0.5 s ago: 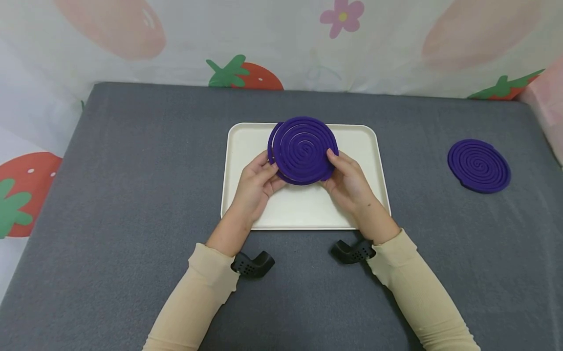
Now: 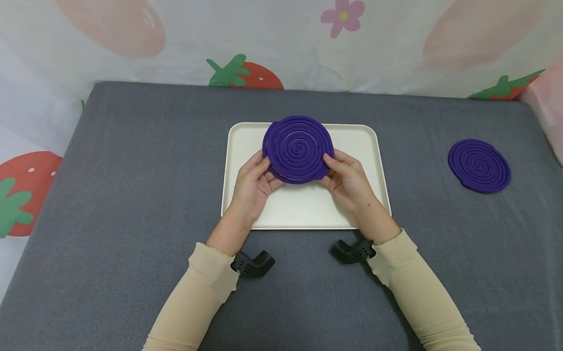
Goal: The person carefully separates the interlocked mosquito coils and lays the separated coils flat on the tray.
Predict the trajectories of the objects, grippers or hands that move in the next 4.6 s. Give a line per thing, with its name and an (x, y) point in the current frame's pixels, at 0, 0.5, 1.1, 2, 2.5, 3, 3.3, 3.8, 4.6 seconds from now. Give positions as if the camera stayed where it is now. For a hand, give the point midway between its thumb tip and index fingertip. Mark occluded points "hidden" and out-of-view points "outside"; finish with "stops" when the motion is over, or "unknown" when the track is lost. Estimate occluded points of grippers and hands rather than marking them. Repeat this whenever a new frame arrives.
left hand: (270, 153) (270, 152) (280, 158) (276, 155) (276, 155) (276, 156) (275, 155) (275, 156) (281, 159)

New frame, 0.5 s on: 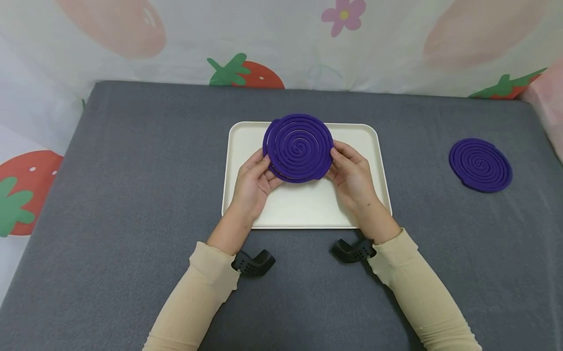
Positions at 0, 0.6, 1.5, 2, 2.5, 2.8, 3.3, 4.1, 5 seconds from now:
left hand: (270, 151) (281, 158) stops

